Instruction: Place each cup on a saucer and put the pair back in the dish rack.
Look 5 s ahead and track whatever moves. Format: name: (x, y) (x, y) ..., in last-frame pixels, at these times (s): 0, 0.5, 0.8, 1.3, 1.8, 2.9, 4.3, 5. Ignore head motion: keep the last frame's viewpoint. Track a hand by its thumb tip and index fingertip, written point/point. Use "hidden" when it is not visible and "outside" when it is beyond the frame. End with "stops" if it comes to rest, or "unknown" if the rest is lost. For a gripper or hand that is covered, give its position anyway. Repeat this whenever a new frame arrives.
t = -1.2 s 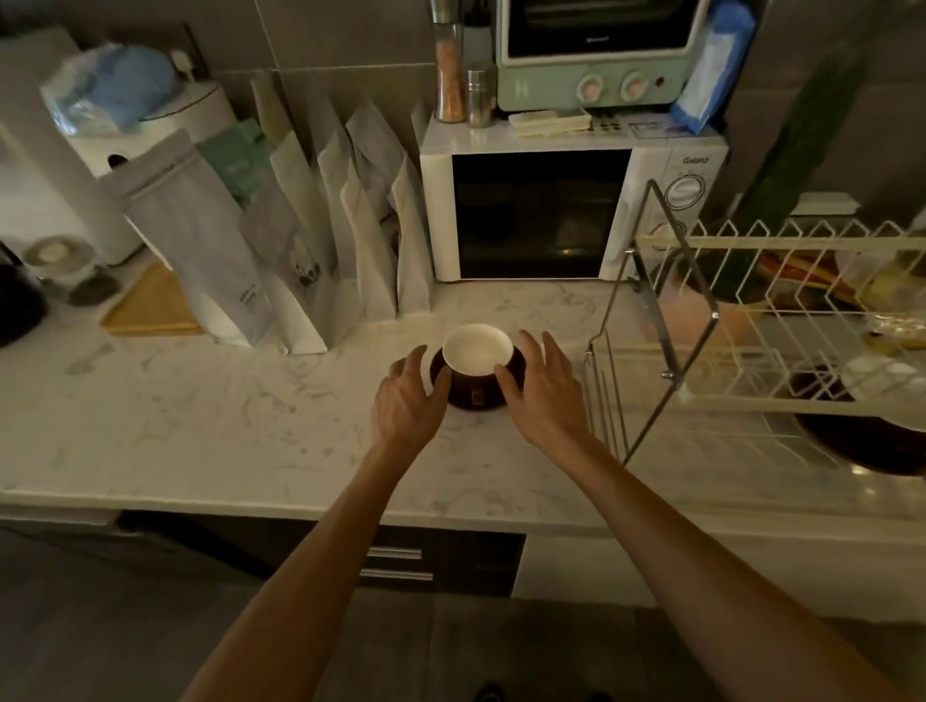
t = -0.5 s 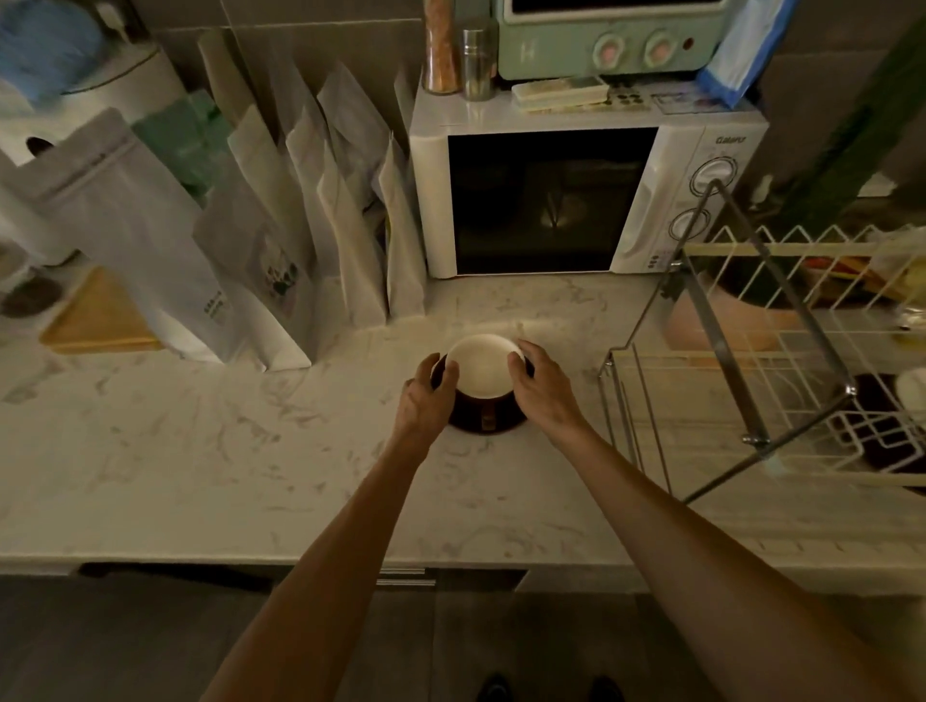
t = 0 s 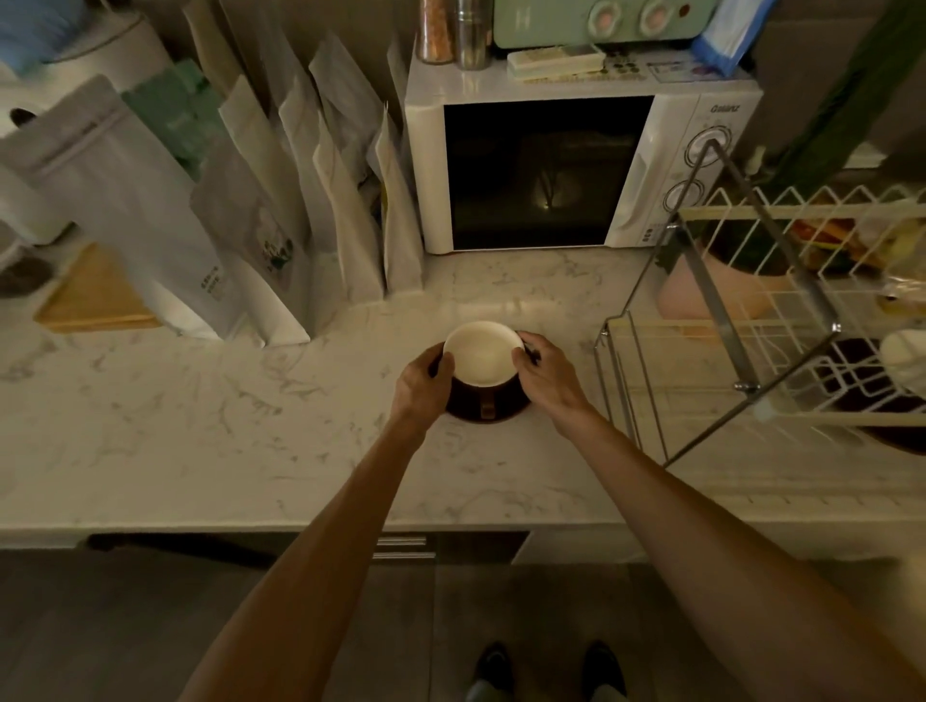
brown cup with white inside on brown saucer: (483, 372) (486, 426) (509, 500) (627, 574) (793, 533) (728, 405) (730, 388) (731, 392)
left hand: (448, 350)/(448, 341) (448, 412)/(441, 394) (468, 496)/(455, 462) (606, 588)/(577, 540) (796, 543)/(755, 494) (735, 379)/(697, 365) (879, 393)/(854, 376) outside/(861, 367)
right hand: (515, 348)/(513, 331) (523, 403)/(519, 377) (558, 482)/(548, 444) (703, 572)/(678, 519) (886, 524)/(876, 485) (800, 384)/(781, 356) (914, 383)/(901, 384) outside

